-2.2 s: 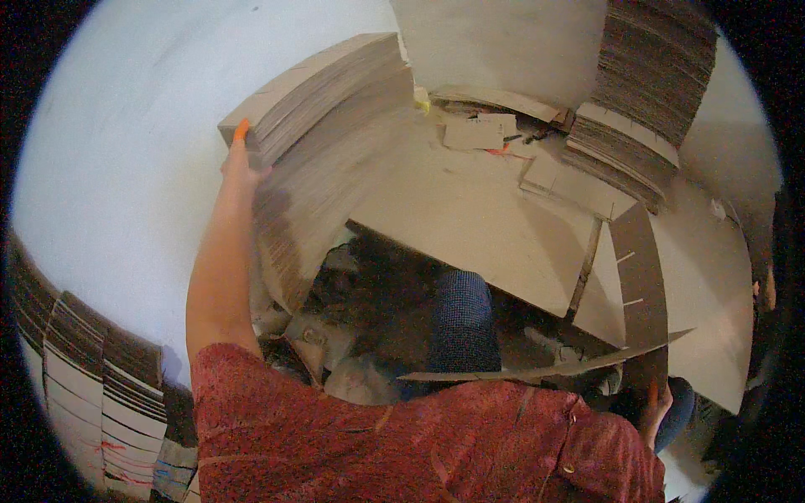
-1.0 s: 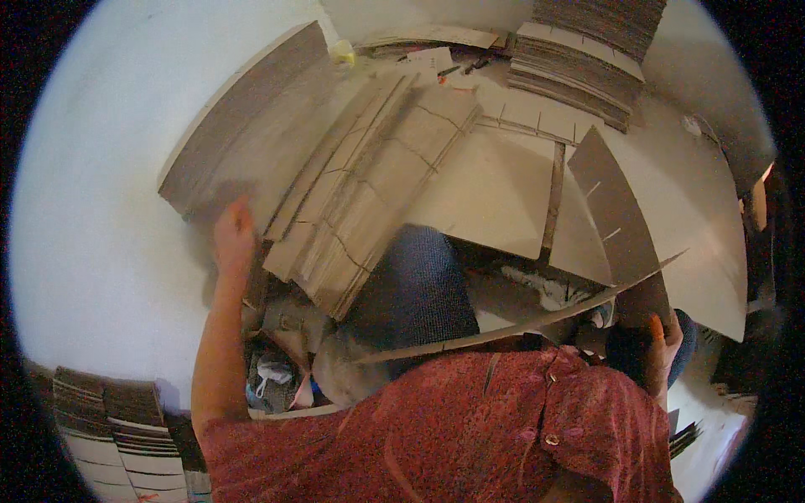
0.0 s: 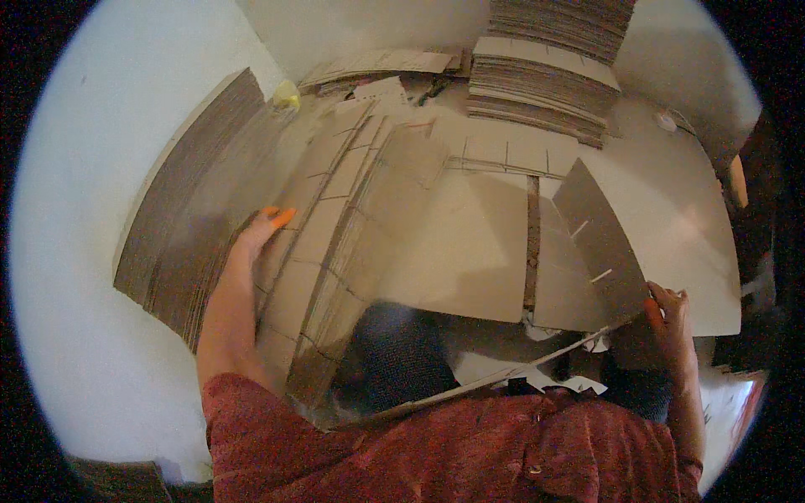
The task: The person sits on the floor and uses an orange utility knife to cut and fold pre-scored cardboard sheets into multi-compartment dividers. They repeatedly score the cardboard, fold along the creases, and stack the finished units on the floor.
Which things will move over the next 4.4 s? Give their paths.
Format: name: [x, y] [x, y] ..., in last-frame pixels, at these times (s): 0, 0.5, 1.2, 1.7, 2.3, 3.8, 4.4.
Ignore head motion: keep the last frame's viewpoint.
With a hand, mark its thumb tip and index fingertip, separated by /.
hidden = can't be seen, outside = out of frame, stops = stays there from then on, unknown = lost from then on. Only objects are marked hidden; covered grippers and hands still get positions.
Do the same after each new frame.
cardboard divider assembly: [606, 264] [607, 275] [617, 270] [619, 276] [636, 263] [625, 274] [599, 274]
bundle of long slotted cardboard strips: [333, 239] [376, 251] [511, 283] stops
long slotted cardboard strip: hidden [322, 238] [334, 213] [322, 229] [428, 286] [559, 324] [546, 321]
long slotted cardboard strip: hidden hidden hidden hidden hidden [422, 209] [337, 229]
left hand: [292, 213]/[279, 214] [330, 230]/[305, 198] [372, 223]/[341, 180] [369, 186]/[356, 187] [508, 198]/[499, 195] [602, 259]/[599, 256] [374, 194]/[355, 188]
right hand: [652, 306]/[652, 283] [648, 294]/[644, 284] [651, 283]/[645, 272] [653, 297]/[647, 276] [669, 292]/[673, 269] [648, 280]/[638, 257] [627, 274]/[622, 241]

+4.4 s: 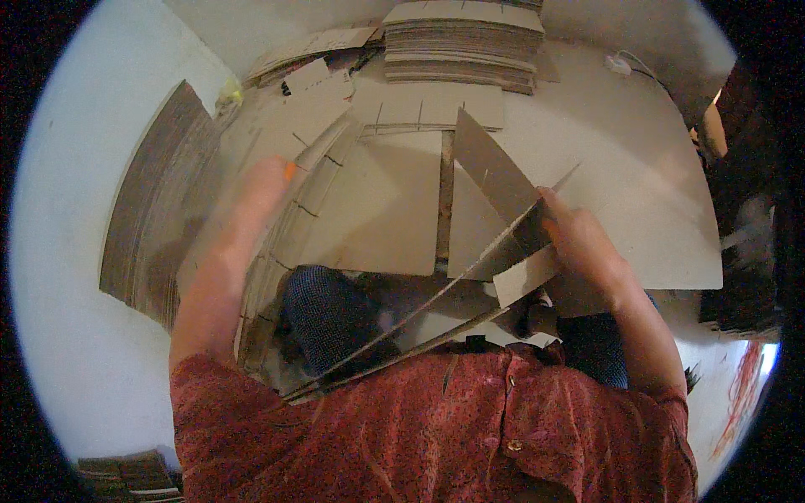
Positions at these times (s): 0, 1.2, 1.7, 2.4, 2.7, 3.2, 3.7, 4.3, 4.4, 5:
cardboard divider assembly: [516, 226] [541, 229] [550, 218] [555, 203] [533, 214] [531, 219] [545, 213] [579, 212] [579, 212] [539, 230]
long slotted cardboard strip: [455, 279] [480, 271] [529, 257] [557, 233] [517, 252] [512, 251] [528, 243] [532, 233] stops
long slotted cardboard strip: [258, 207] [409, 229] [494, 217] [517, 190] [492, 201] [484, 205] [497, 191] [551, 195] [551, 195] [507, 195]
short slotted cardboard strip: [421, 108] [421, 108] [421, 108] [421, 108] [421, 108] [421, 108] [431, 113] [496, 79] [523, 88] [653, 161]
small cardboard scrap: [332, 93] [332, 93] [338, 87] [314, 99] [288, 58] [349, 77] stops
left hand: [292, 171]/[278, 168] [466, 159]/[461, 161] [364, 71]/[358, 71] [336, 88]/[329, 87] [293, 59]/[284, 60] [257, 99]/[247, 94] [473, 133]/[471, 114] [491, 84]/[500, 74] [527, 96]/[540, 84] [481, 205]/[473, 191]
right hand: [551, 226]/[543, 189] [584, 220]/[573, 184] [622, 197]/[614, 168] [632, 207]/[623, 176] [623, 208]/[613, 172] [623, 205]/[615, 167] [627, 192]/[621, 161] [642, 170]/[627, 165] [641, 165]/[614, 167] [691, 261]/[692, 244]

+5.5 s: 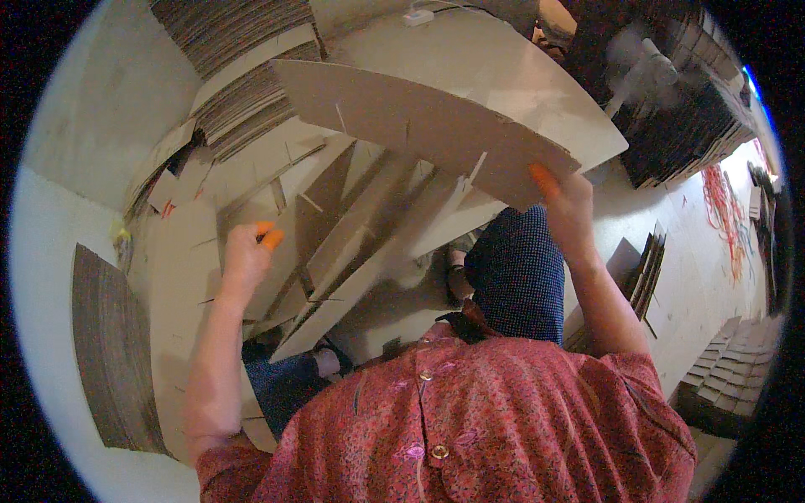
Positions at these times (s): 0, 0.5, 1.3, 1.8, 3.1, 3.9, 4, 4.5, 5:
cardboard divider assembly: [371, 226] [389, 220] [415, 213] [403, 221] [401, 153] [357, 240] [357, 240] [368, 187] [360, 194]
long slotted cardboard strip: [362, 226] [362, 226] [362, 226] [369, 222] [365, 180] [337, 205] [336, 206] [313, 227] [313, 227]
long slotted cardboard strip: [308, 214] [317, 220] [317, 221] [305, 214] [319, 165] [291, 193] [290, 194] [277, 209] [276, 215]
short slotted cardboard strip: [421, 123] [429, 158] [431, 153] [429, 153] [426, 119] [406, 124] [405, 124] [386, 130] [386, 130]
short slotted cardboard strip: [264, 163] [264, 163] [264, 163] [264, 163] [290, 144] [339, 103] [336, 101] [362, 158] [348, 164]
left hand: [277, 233]/[270, 234] [284, 234]/[279, 228] [400, 182]/[374, 162] [376, 186]/[372, 185] [295, 143]/[296, 154] [354, 177]/[369, 144] [353, 175]/[361, 139] [275, 139]/[271, 131] [283, 155]/[267, 143]
right hand: [534, 172]/[528, 160] [516, 196]/[510, 190] [516, 203]/[524, 166] [525, 210]/[501, 168] [495, 160]/[477, 131] [448, 129]/[447, 120] [453, 114]/[445, 110] [472, 195]/[466, 187] [457, 205]/[453, 199]

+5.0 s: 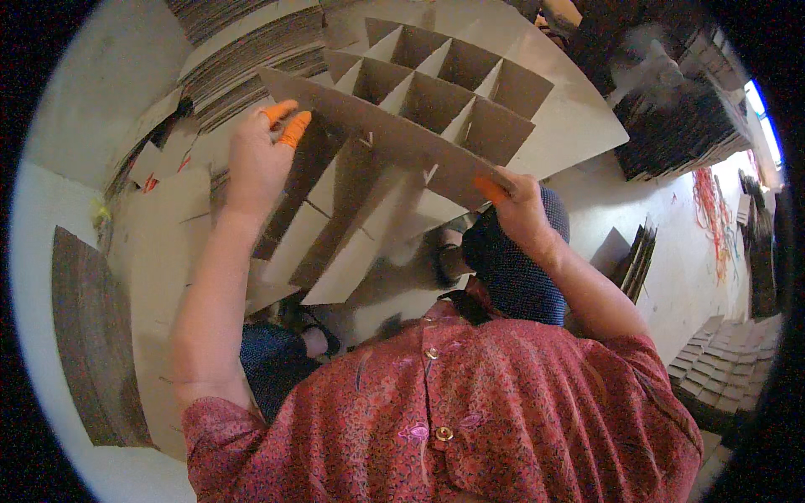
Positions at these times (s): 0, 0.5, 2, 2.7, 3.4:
cardboard divider assembly: [390, 163] [398, 170] [403, 113] [403, 113] [425, 120]
long slotted cardboard strip: [337, 195] [346, 202] [379, 147] stops
long slotted cardboard strip: [289, 182] [295, 160] [295, 160] [315, 142] [332, 127]
short slotted cardboard strip: [384, 132] [397, 142] [396, 125] stops
short slotted cardboard strip: [220, 151] [220, 151] [254, 131] [358, 86] [381, 162]
left hand: [305, 118]/[286, 106] [361, 181]/[344, 172] [293, 118]/[291, 112] [394, 170]/[406, 136] [298, 116]/[288, 114]
right hand: [482, 182]/[478, 176] [496, 198]/[493, 193] [474, 133]/[464, 124] [481, 112]/[481, 95] [480, 224]/[477, 212]

